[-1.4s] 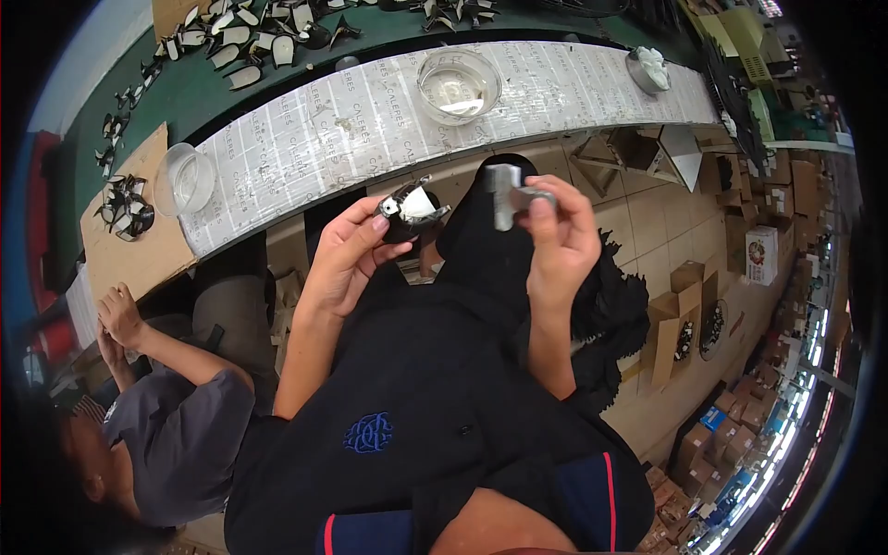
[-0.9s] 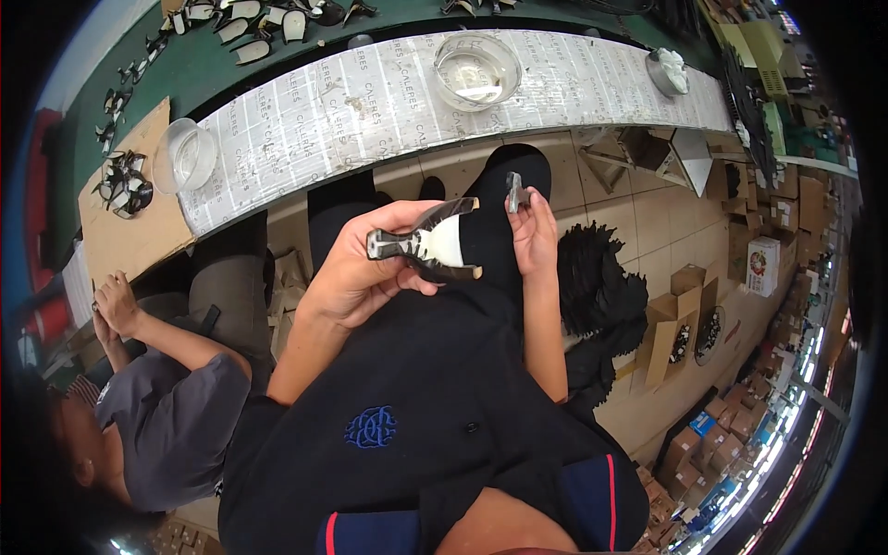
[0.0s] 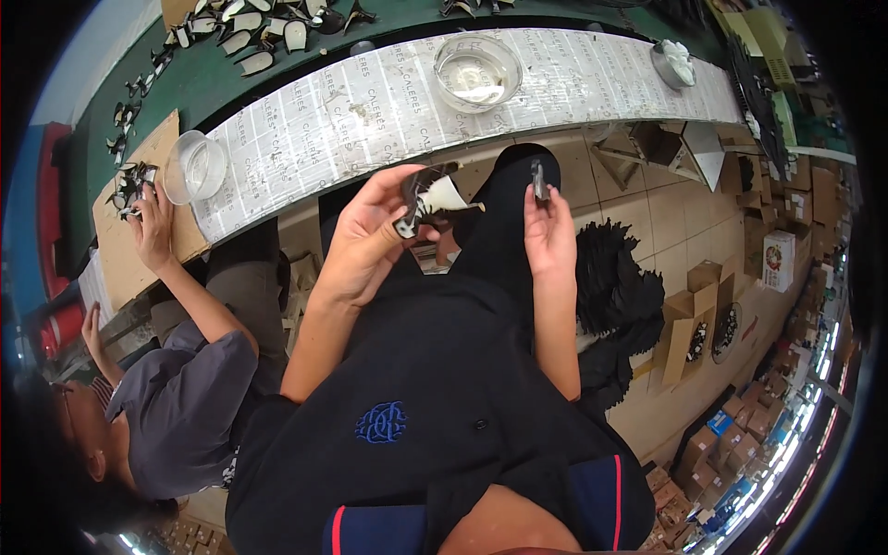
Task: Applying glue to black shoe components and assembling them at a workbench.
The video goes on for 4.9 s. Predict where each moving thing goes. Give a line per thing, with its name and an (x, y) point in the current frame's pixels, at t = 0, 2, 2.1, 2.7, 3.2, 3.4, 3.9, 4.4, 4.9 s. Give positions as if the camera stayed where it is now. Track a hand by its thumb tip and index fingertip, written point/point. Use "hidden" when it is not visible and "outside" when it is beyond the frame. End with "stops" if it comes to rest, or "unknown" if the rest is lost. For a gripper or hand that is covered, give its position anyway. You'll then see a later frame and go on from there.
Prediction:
metal clip with white pad: (538, 180) (527, 31) (521, 27) (522, 34) stops
bunch of black and white shoe heels: (264, 28) (264, 28) (264, 28) (264, 28) (264, 28) (264, 28) (264, 28) (351, 23) (378, 18)
left hand: (410, 214)/(421, 170) outside outside outside outside outside outside outside outside
right hand: (554, 190)/(547, 184) (550, 32)/(540, 31) (548, 31)/(538, 31) (555, 36)/(545, 36) (550, 33)/(541, 34) stops

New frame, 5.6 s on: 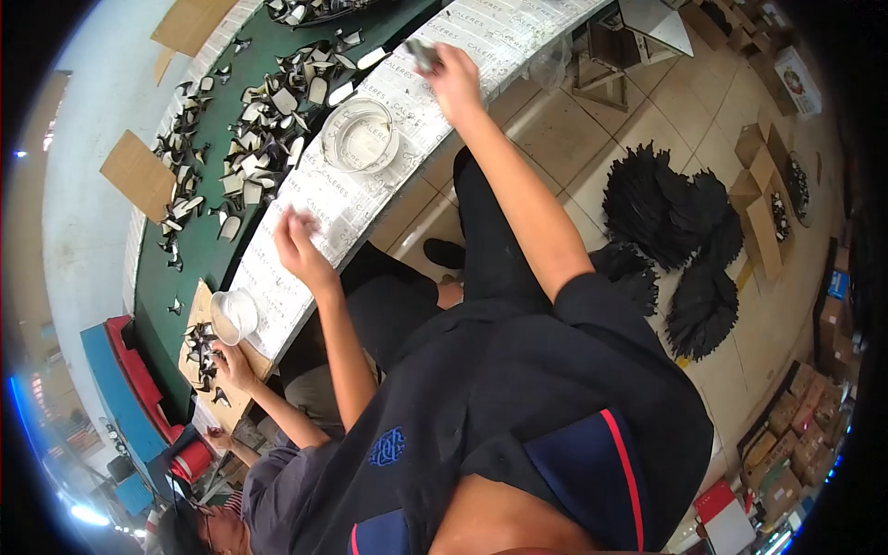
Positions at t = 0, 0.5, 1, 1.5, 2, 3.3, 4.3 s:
metal clip with white pad: (420, 54) (512, 139) (528, 149) (529, 145) (516, 142) (493, 161) (357, 237)
black and white shoe heel: hidden hidden hidden hidden hidden (328, 251) (353, 245)
left hand: (290, 221)/(291, 207) (288, 239)/(305, 239) (288, 246)/(303, 246) (283, 242)/(294, 241) (265, 152)/(249, 147) (327, 263)/(316, 250) (344, 262)/(345, 243)
right hand: (443, 49)/(432, 51) (526, 145)/(517, 141) (541, 149)/(531, 144) (541, 148)/(532, 143) (533, 145)/(523, 141) (516, 160)/(509, 152) (376, 246)/(362, 226)

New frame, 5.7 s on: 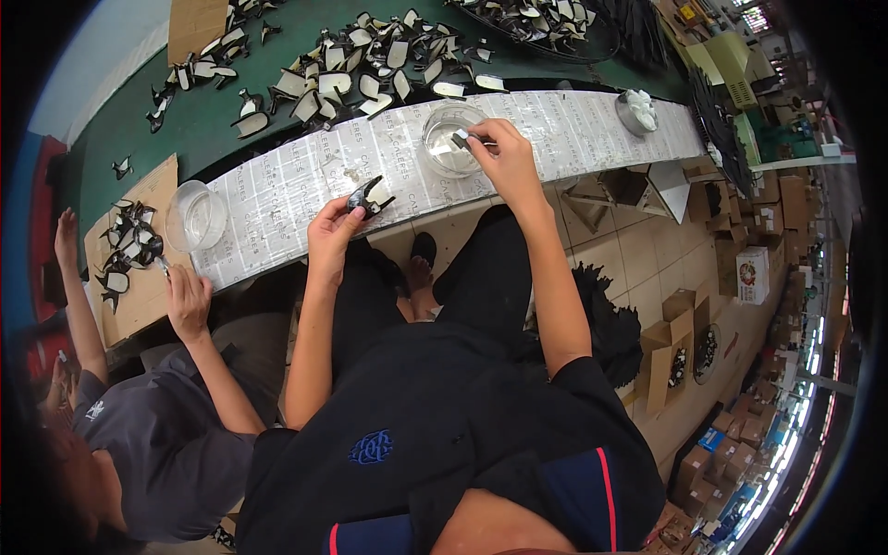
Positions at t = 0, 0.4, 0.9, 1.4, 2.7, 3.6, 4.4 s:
metal clip with white pad: (465, 140) (465, 142) (517, 134) (509, 141) (440, 253) (472, 240) (446, 247)
black and white shoe heel: (366, 200) (367, 199) (367, 198) (364, 199) (413, 233) (424, 231) (419, 244)
left hand: (359, 209)/(359, 198) (359, 207)/(360, 197) (358, 208)/(360, 197) (357, 209)/(359, 199) (397, 243)/(404, 228) (408, 243)/(411, 227) (408, 252)/(410, 237)
right hand: (472, 142)/(473, 132) (473, 142)/(472, 133) (535, 127)/(531, 121) (533, 136)/(528, 132) (440, 281)/(448, 261) (481, 258)/(491, 239) (458, 263)/(464, 245)

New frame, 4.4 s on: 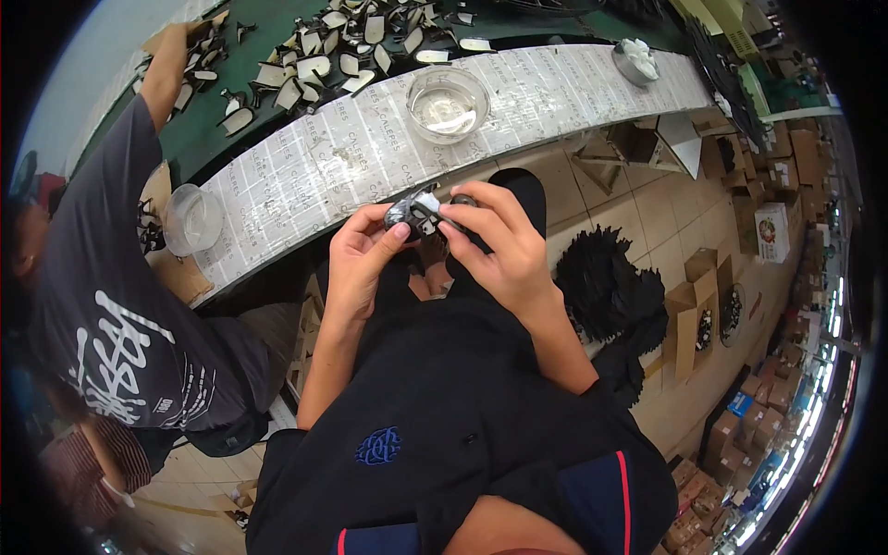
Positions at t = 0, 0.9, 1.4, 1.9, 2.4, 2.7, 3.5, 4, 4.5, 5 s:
metal clip with white pad: (436, 212) (439, 219) (495, 194) (455, 205) (452, 218) (444, 224) (485, 215) (485, 211) (491, 210) (495, 209)
black and white shoe heel: (412, 214) (412, 209) (414, 213) (420, 221) (417, 213) (413, 211) (383, 227) hidden hidden hidden
left hand: (401, 224)/(402, 208) (393, 221)/(402, 209) (390, 223)/(400, 211) (407, 232)/(408, 217) (395, 225)/(404, 209) (397, 223)/(404, 209) (396, 249)/(403, 192) unknown
right hand: (451, 229)/(453, 208) (450, 240)/(456, 216) (499, 207)/(513, 189) (464, 221)/(472, 200) (463, 236)/(472, 214) (460, 234)/(465, 211) (506, 209)/(497, 206) (504, 208)/(496, 205) (511, 208)/(502, 202) (514, 206)/(506, 202)

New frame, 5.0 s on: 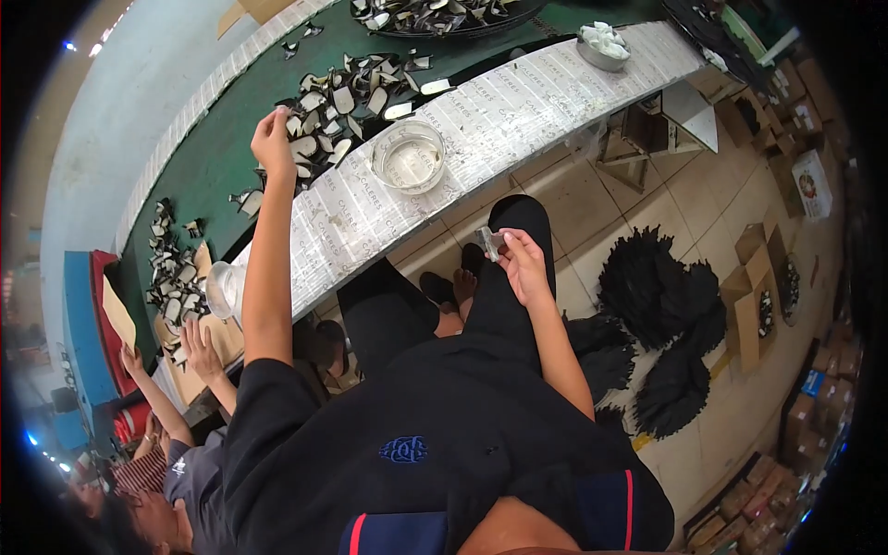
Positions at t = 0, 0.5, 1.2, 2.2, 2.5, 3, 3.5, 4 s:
metal clip with white pad: (493, 241) (486, 246) (389, 272) (413, 256) (394, 272) (428, 244) (396, 272) (437, 238)
black and white shoe heel: (284, 111) (351, 256) (379, 264) (392, 266) (391, 270) (396, 271) (390, 269) (395, 264)
left hand: (280, 112)/(283, 113) (336, 255)/(355, 242) (369, 277)/(377, 259) (379, 278)/(389, 260) (385, 280)/(391, 262) (376, 281)/(388, 264) (376, 276)/(389, 265) (372, 275)/(390, 263)
right hand: (510, 236)/(502, 232) (506, 240)/(500, 235) (406, 295)/(397, 278) (428, 265)/(425, 244) (409, 285)/(403, 268) (442, 253)/(441, 234) (411, 293)/(408, 271) (446, 256)/(447, 237)

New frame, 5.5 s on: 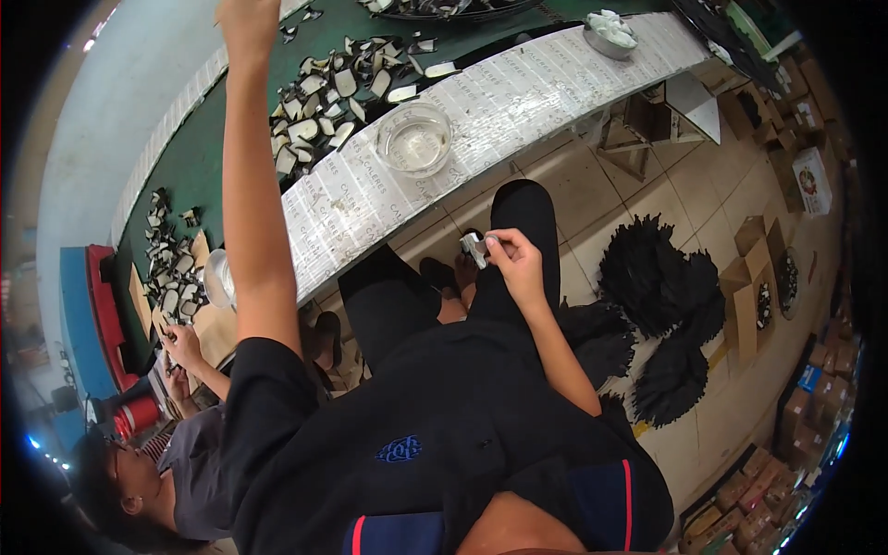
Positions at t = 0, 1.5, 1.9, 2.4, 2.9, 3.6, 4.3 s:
metal clip with white pad: (476, 248) (481, 246) (452, 243) (405, 266) (405, 264) (415, 265) (407, 247)
black and white shoe heel: hidden (363, 181) (394, 241) (397, 257) stops
left hand: outside (364, 193)/(347, 181) (386, 252)/(376, 228) (389, 270)/(386, 245) (390, 268)/(385, 243) (389, 268)/(385, 243) (396, 271)/(388, 247)
right hand: (491, 241)/(488, 237) (497, 237)/(494, 235) (471, 243)/(471, 228) (417, 292)/(414, 272) (420, 286)/(414, 268) (434, 269)/(431, 251) (424, 262)/(419, 244)

